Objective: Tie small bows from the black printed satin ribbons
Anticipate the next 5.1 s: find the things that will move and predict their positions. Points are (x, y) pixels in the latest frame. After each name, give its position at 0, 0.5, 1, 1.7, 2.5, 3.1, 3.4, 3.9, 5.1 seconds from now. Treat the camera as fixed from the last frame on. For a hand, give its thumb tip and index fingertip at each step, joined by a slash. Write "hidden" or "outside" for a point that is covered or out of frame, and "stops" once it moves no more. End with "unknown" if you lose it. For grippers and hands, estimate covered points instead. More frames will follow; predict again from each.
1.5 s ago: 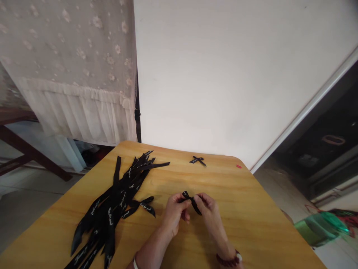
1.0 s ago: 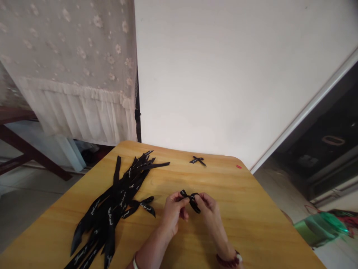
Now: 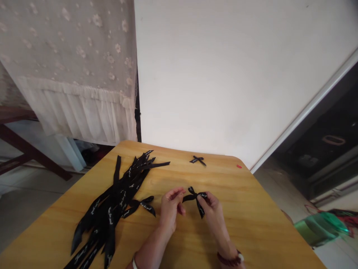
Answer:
black printed ribbon bow: (196, 196) (191, 199) (187, 196) (191, 201) (192, 201) (194, 209) (194, 209) (194, 200) (191, 201)
left hand: (185, 193)/(183, 189) (193, 199)/(191, 201) (189, 196)/(187, 198) (191, 194)/(191, 200) (193, 199)/(191, 202) (200, 207)/(201, 209) (201, 207)/(200, 211) (194, 199)/(191, 202) (184, 191)/(187, 202)
right hand: (198, 196)/(199, 201) (193, 198)/(195, 205) (191, 198)/(190, 206) (193, 198)/(195, 206) (195, 197)/(196, 204) (192, 199)/(193, 204) (192, 199)/(194, 205) (203, 191)/(196, 193) (195, 195)/(196, 206)

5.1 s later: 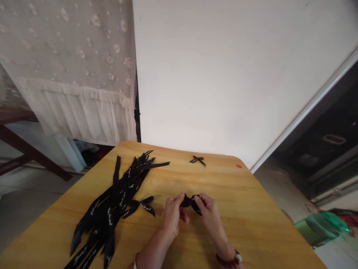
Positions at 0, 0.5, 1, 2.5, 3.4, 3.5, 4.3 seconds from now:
black printed ribbon bow: (190, 201) (192, 199) (189, 197) (192, 195) (200, 169) (202, 163) hidden
left hand: (184, 191)/(187, 202) (193, 197)/(191, 201) (190, 197)/(186, 201) (186, 191)/(188, 196) (195, 204)/(196, 214) stops
right hand: (194, 196)/(196, 206) (195, 195)/(198, 206) (192, 197)/(193, 203) (197, 194)/(196, 200) (204, 169)/(205, 173) (205, 163)/(206, 168) unknown

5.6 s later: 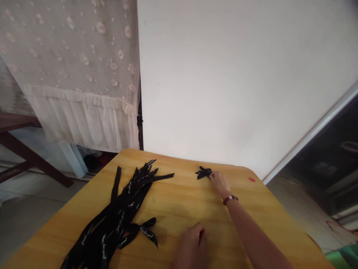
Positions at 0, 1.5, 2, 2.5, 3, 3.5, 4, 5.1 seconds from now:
black printed satin ribbon: (140, 228) (140, 228) (140, 229) (179, 207) (194, 208) (216, 207) (209, 218) (191, 226)
right hand: (211, 176)/(210, 178) (195, 175)/(194, 170) (147, 241)/(153, 233) (192, 221)/(190, 229) (208, 218)/(206, 225) (260, 210)/(259, 210) (231, 224)/(227, 218) (206, 227)/(199, 228)

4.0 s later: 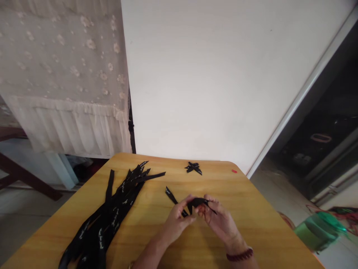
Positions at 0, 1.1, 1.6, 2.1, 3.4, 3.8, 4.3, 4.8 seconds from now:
black printed satin ribbon: (193, 203) (179, 212) (204, 208) (204, 229) (196, 199) (193, 196) stops
left hand: (196, 215)/(197, 199) (179, 201)/(187, 199) (159, 190)/(164, 183) unknown
right hand: (208, 203)/(206, 200) (190, 211)/(185, 212) (211, 213)/(206, 224) (215, 234)/(210, 247) (215, 192)/(212, 195) (213, 193)/(211, 194) (214, 191)/(204, 188) (216, 192)/(209, 188)

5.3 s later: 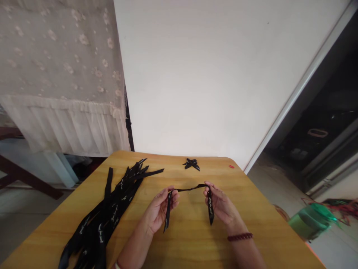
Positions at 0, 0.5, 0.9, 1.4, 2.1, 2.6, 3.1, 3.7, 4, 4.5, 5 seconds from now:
black printed satin ribbon: (189, 189) (190, 188) (190, 189) (190, 191) (189, 193) (186, 193) (186, 197) (185, 192) (185, 194) stops
right hand: (211, 187)/(208, 182) (212, 188)/(206, 182) (211, 191)/(207, 182) (210, 192)/(206, 182) (207, 190)/(208, 188) (202, 190)/(205, 191) (199, 191)/(201, 189) (198, 192)/(201, 190) (198, 193)/(200, 192) stops

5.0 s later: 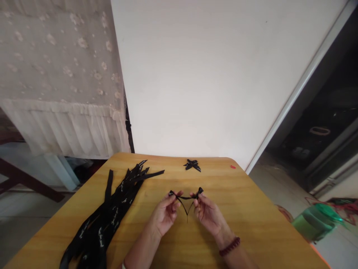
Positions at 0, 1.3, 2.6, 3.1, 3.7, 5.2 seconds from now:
black printed satin ribbon: (186, 198) (185, 207) (182, 206) (184, 208) (185, 208) (185, 211)
left hand: (175, 197)/(175, 193) (186, 211)/(184, 202) (183, 202)/(182, 200) (186, 208)/(184, 205) (183, 200)/(188, 207) (186, 209)/(182, 206)
right hand: (199, 196)/(199, 194) (185, 206)/(186, 193) (186, 203)/(186, 207) (187, 205)/(188, 208) (189, 204)/(189, 207) (188, 205)/(185, 209)

